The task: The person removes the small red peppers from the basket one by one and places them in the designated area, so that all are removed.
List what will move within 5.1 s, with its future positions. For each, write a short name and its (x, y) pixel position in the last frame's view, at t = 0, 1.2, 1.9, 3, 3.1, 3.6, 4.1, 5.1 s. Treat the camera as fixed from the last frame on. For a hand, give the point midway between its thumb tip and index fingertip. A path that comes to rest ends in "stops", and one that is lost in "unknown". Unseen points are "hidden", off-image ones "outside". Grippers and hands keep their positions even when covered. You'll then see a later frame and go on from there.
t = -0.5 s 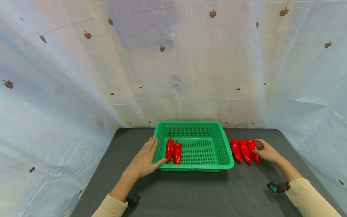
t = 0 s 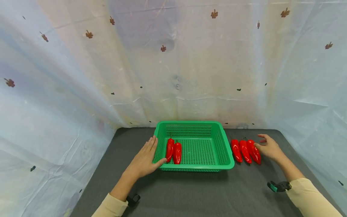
right hand: (255, 140) (226, 127) (203, 131) (180, 140) (180, 141) (177, 145) (174, 147) (174, 149)

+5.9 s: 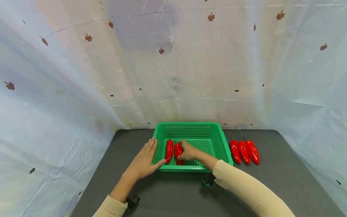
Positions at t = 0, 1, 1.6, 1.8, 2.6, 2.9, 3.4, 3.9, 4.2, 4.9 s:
small red pepper: (178, 154) (183, 142) (192, 138) (198, 137) (222, 131) (230, 131) (244, 134) (256, 137) (259, 140) (262, 147)
right hand: (176, 151) (181, 137) (192, 133) (197, 132) (222, 126) (231, 126) (244, 130) (256, 133) (259, 135) (262, 142)

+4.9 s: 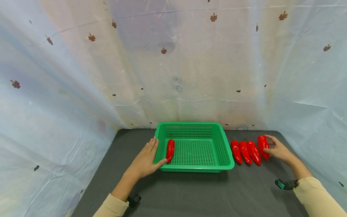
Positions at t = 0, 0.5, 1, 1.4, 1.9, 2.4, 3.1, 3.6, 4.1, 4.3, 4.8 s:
right hand: (264, 143) (261, 146) (260, 147) (263, 144) (259, 136) (243, 131) (221, 128) (207, 129) (196, 131) (192, 131) (182, 134)

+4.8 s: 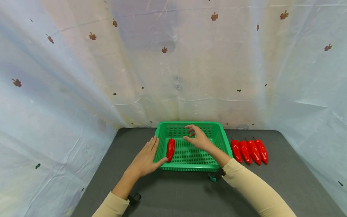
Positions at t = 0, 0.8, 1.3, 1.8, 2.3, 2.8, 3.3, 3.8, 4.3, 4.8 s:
small red pepper: (171, 149) (171, 149) (171, 149) (171, 149) (171, 149) (170, 150) (170, 150) (168, 151) (169, 149) (169, 143)
right hand: (182, 133) (173, 137) (169, 137) (168, 141) (169, 144) (169, 146) (169, 147) (168, 148) (168, 145) (168, 140)

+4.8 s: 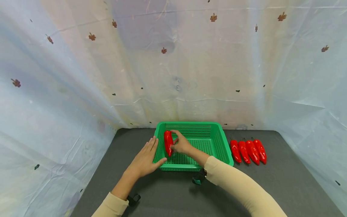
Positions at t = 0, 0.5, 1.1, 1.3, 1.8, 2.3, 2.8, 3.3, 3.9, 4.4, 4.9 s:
small red pepper: (169, 143) (171, 139) (183, 132) (189, 130) (207, 125) (223, 123) (242, 124) (257, 131) (267, 138) (272, 144) (269, 148)
right hand: (168, 140) (172, 136) (184, 130) (190, 128) (209, 123) (226, 121) (246, 123) (261, 130) (270, 136) (276, 143) (273, 147)

